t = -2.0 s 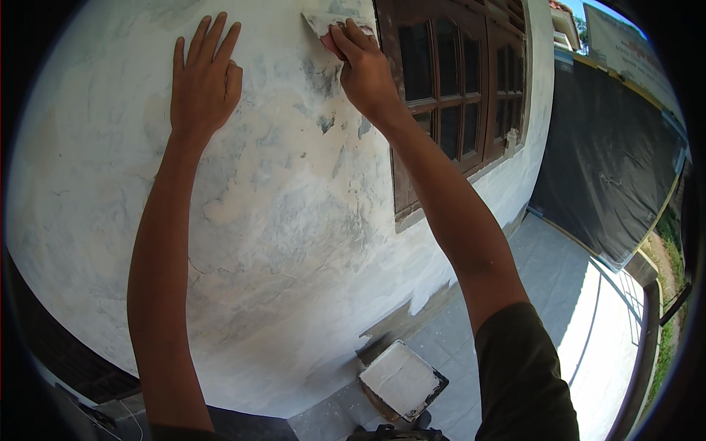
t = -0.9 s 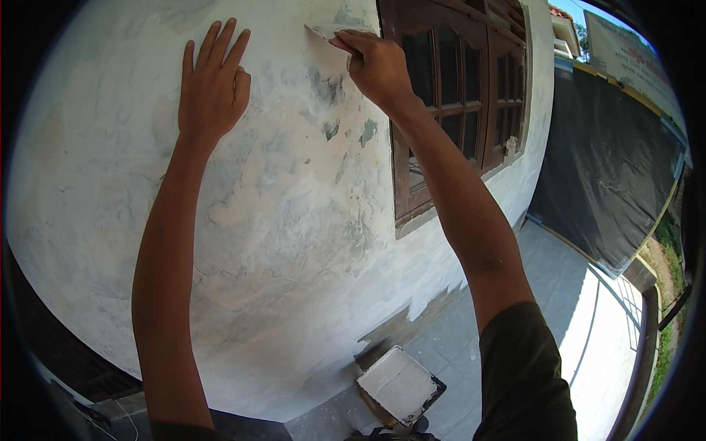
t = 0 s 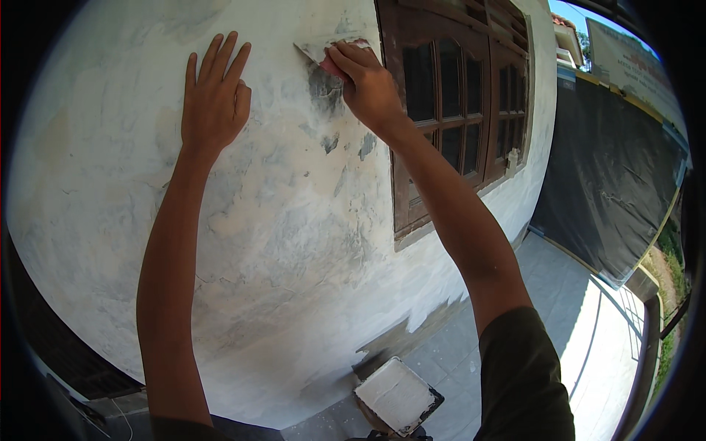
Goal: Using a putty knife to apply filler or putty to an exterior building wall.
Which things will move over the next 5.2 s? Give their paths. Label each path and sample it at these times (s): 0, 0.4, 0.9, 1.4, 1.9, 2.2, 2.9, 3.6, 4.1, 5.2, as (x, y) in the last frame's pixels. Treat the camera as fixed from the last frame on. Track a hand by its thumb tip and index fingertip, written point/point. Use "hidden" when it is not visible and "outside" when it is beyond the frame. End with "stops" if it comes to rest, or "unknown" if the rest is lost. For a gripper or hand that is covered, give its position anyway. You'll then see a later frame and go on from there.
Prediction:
red putty knife: (328, 57) (329, 131) (321, 48) (332, 130) (332, 65) (331, 94) (333, 68) (329, 82) (331, 38) (319, 90)
right hand: (351, 71)/(334, 46) (350, 151)/(332, 127) (344, 63)/(329, 55) (341, 151)/(334, 136) (339, 84)/(332, 68) (338, 120)/(329, 91) (329, 96)/(329, 65) (327, 114)/(326, 80) (334, 68)/(335, 37) (320, 121)/(319, 86)

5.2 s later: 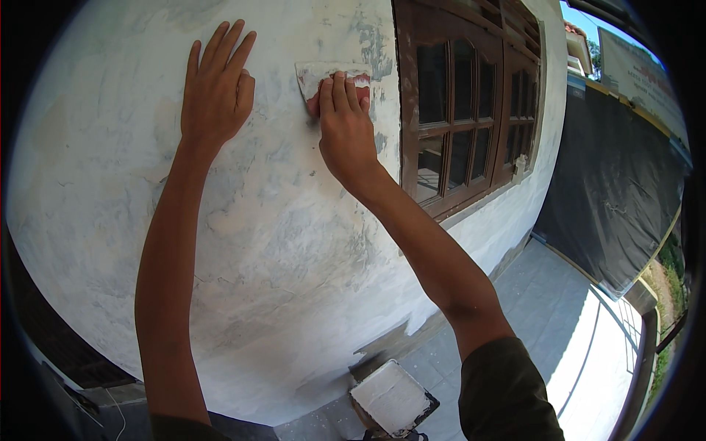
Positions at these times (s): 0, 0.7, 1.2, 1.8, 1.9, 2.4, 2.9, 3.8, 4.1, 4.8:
red putty knife: (331, 84) (333, 31) (326, 22) (334, 9) (338, 34) (344, 37) (364, 9) (342, 59) (349, 10) (361, 48)
right hand: (330, 116)/(332, 79) (328, 61)/(328, 40) (348, 50)/(342, 40) (353, 42)/(352, 28) (332, 64)/(338, 35) (342, 70)/(352, 46) (393, 42)/(377, 25) (339, 92)/(340, 61) (359, 55)/(350, 35) (391, 86)/(369, 53)

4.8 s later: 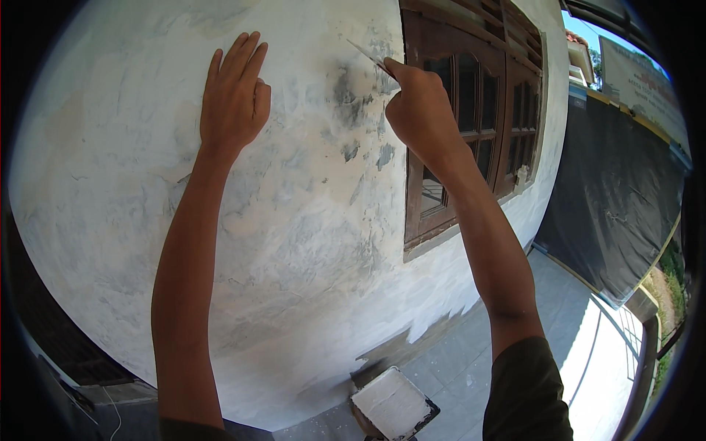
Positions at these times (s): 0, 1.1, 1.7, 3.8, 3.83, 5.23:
red putty knife: (375, 61) (356, 101) (354, 132) (411, 33) (399, 32) (372, 69)
right hand: (403, 98)/(382, 66) (352, 126)/(353, 98) (351, 156)/(354, 127) (432, 53)/(426, 33) (421, 56)/(412, 36) (391, 89)/(379, 69)

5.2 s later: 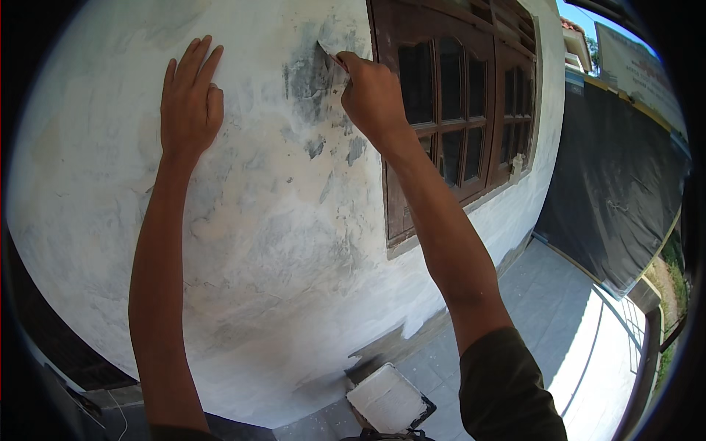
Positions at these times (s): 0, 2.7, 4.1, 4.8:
red putty knife: (333, 58) (413, 404) (392, 414) (396, 417)
right hand: (355, 77)/(342, 57) (425, 407)/(420, 399) (393, 425)/(386, 417) (399, 417)/(398, 412)

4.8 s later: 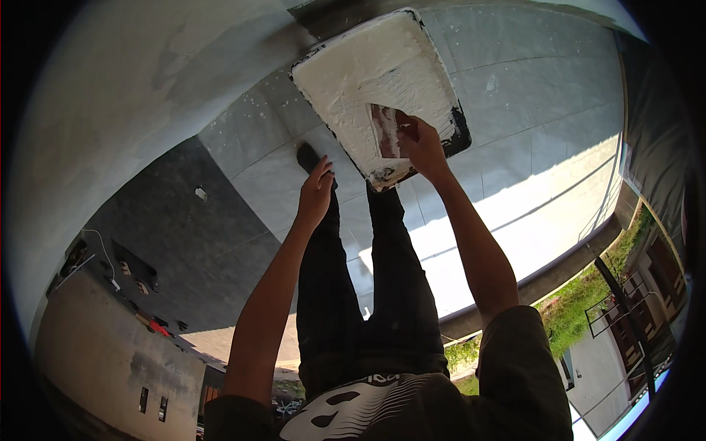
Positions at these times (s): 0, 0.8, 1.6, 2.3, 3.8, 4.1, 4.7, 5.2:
red putty knife: (390, 131) (381, 117) (381, 126) (397, 117) (376, 104) (388, 101) (357, 118) (354, 130)
left hand: (330, 175)/(325, 157) (338, 155)/(334, 140) (342, 141)/(334, 135) (331, 140)/(326, 133) (325, 136)/(321, 131) (323, 139)/(320, 133) (326, 137)/(323, 132) (319, 137)/(324, 132)
right hand: (396, 135)/(395, 122) (372, 137)/(368, 116) (376, 151)/(368, 129) (407, 121)/(406, 112) (385, 107)/(385, 99) (397, 102)/(401, 93) (367, 115)/(368, 103) (368, 129)/(364, 121)

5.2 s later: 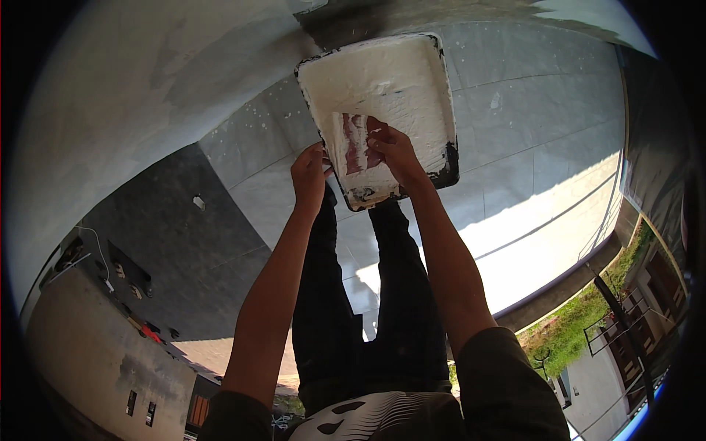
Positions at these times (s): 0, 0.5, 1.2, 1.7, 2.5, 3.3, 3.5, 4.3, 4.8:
red putty knife: (355, 142) (346, 135) (361, 122) (367, 125) (408, 123) hidden hidden hidden hidden
left hand: (319, 148)/(325, 144) (309, 149)/(323, 145) (310, 151)/(326, 145) (314, 152)/(327, 147) (295, 173)/(289, 162) unknown
right hand: (369, 142)/(366, 134) (359, 134)/(363, 122) (375, 129)/(374, 118) (383, 127)/(385, 117) (428, 133)/(422, 116) unknown

